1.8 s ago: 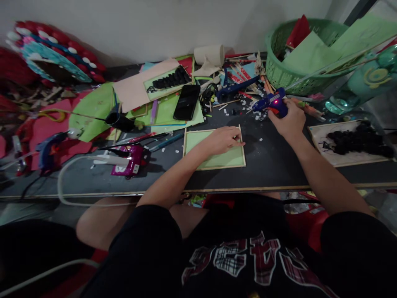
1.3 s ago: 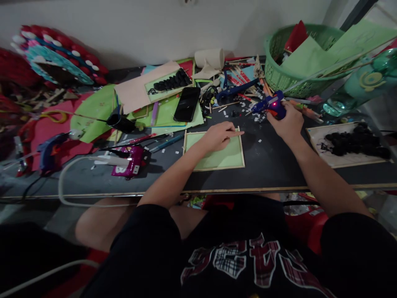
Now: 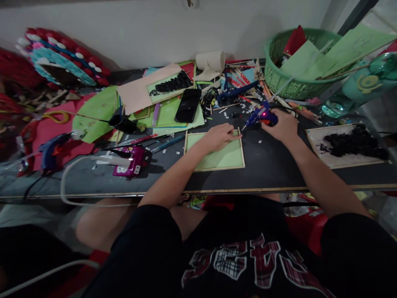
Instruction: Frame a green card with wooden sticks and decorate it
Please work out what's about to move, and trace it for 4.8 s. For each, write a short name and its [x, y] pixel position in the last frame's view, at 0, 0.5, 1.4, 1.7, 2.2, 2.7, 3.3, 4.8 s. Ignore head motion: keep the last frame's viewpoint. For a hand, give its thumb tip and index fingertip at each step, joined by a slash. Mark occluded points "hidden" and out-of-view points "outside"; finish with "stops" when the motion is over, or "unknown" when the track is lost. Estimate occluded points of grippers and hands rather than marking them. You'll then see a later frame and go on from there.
green card with wooden stick frame: [215, 151] [215, 151] [215, 151] [213, 144] [230, 98] [238, 88] [237, 93] [325, 43]
blue hot glue gun: [262, 115] [269, 107] [298, 65] [299, 68] [309, 67] stops
left hand: [231, 136]/[241, 137] [231, 137]/[241, 136] [225, 127]/[226, 124] [225, 123]/[227, 118] [199, 79]/[195, 81] [207, 104]/[212, 100] [215, 116]/[216, 117] [223, 130]/[230, 124]
right hand: [262, 123]/[267, 113] [268, 117]/[275, 107] [295, 69]/[305, 60] [300, 74]/[310, 61] [279, 104]/[248, 119] [255, 119]/[255, 119] [250, 121]/[253, 123] [282, 103]/[274, 105]

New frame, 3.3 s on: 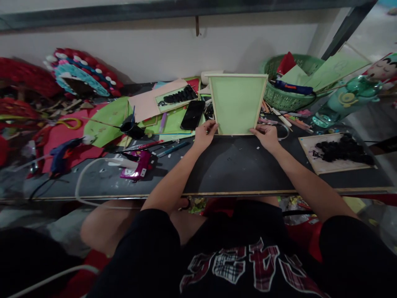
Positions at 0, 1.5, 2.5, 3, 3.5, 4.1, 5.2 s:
green card with wooden stick frame: [237, 105] [306, 69] [350, 97] [346, 97] [282, 105] [231, 111] [226, 132]
left hand: [217, 125]/[217, 126] [224, 137]/[231, 132] [229, 140]/[233, 138] [228, 140]/[233, 138] [229, 138]/[233, 134] [221, 123]/[222, 122] [187, 109]/[210, 122]
right hand: [249, 129]/[251, 131] [276, 114]/[270, 115] [289, 112]/[276, 119] [285, 112]/[282, 123] unknown

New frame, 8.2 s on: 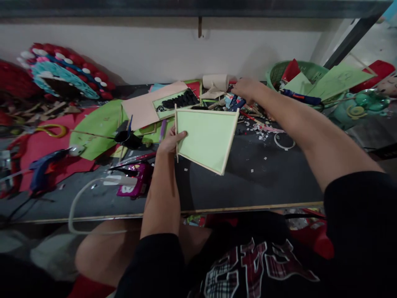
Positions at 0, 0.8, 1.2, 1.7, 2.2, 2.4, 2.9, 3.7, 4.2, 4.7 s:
green card with wooden stick frame: [205, 138] [214, 142] [215, 141] [216, 139] [217, 139] [218, 139] [219, 139] [219, 138] [220, 137] [221, 135]
dark blue cutting shears: [238, 101] [258, 121] [271, 134] [270, 134] [272, 134] [272, 131] [270, 130] [270, 130] [270, 131] [271, 127]
left hand: [188, 133]/[185, 123] [197, 137]/[195, 124] [197, 137]/[195, 125] [200, 136]/[196, 124] [201, 136]/[198, 124] [202, 136]/[198, 124] [204, 136]/[201, 125] [202, 136]/[199, 126] [204, 135]/[201, 125] [206, 136]/[203, 125]

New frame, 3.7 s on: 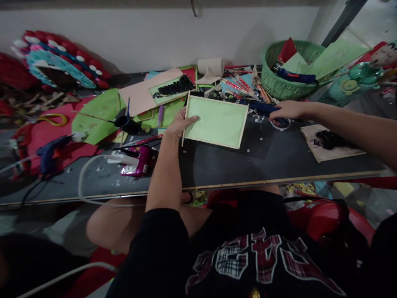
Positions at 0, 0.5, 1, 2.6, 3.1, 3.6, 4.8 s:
dark blue cutting shears: [265, 108] [266, 110] [266, 107] [268, 111] [268, 111] [269, 110] [247, 100]
right hand: [268, 120]/[275, 122] [267, 121]/[276, 122] [266, 116]/[277, 118] [269, 121]/[275, 126] [266, 121]/[273, 122] [266, 119]/[276, 120] [244, 109]/[254, 100]

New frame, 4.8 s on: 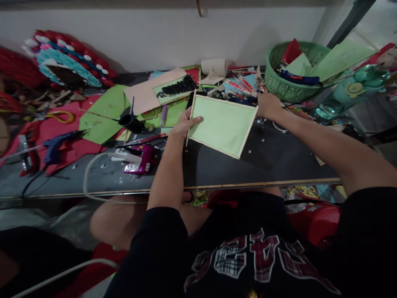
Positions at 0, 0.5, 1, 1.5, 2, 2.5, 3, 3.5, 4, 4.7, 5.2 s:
green card with wooden stick frame: [221, 125] [220, 121] [222, 122] [222, 126] [221, 125] [222, 126] [221, 125] [222, 125] [222, 126] [221, 125] [227, 113]
dark blue cutting shears: [249, 101] [242, 92] [258, 92] stops
left hand: [203, 120]/[202, 109] [202, 117]/[199, 110] [206, 118]/[202, 110] [207, 120]/[203, 112] [206, 120]/[203, 112] [206, 120]/[204, 112] [206, 120]/[203, 112] [206, 119]/[202, 112] [206, 120]/[202, 112] [206, 119]/[202, 111] [201, 107]/[204, 107]
right hand: [246, 110]/[257, 101] [245, 96]/[245, 96] [257, 103]/[254, 106] [257, 107]/[254, 110] [253, 114]/[251, 112] [256, 113]/[253, 112] [259, 112]/[254, 109] [258, 111]/[257, 109] [257, 113]/[253, 115] [275, 98]/[264, 105] [256, 113]/[255, 111]

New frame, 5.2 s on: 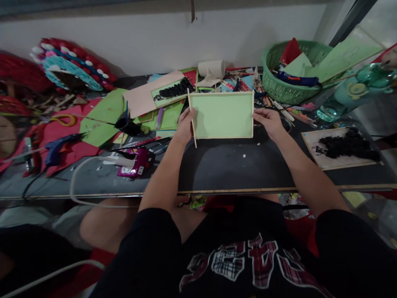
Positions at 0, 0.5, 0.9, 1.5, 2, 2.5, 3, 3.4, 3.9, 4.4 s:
green card with wooden stick frame: [222, 115] [230, 112] [233, 111] [237, 105] [236, 107] [234, 107] [236, 109] [236, 107] [232, 93] [238, 94]
left hand: [195, 110]/[199, 109] [193, 108]/[198, 113] [200, 114]/[196, 102] [210, 123]/[210, 126] [209, 123]/[207, 124] [205, 123]/[205, 123] [209, 123]/[206, 125] [208, 122]/[205, 124] [199, 112]/[198, 115] unknown
right hand: [251, 116]/[251, 113] [257, 109]/[258, 109] [260, 109]/[259, 108] [261, 106]/[260, 106] [260, 108]/[258, 108] [258, 109]/[257, 109] [257, 109]/[257, 109] [259, 108]/[258, 108] [260, 108]/[257, 108] [265, 105]/[263, 106]

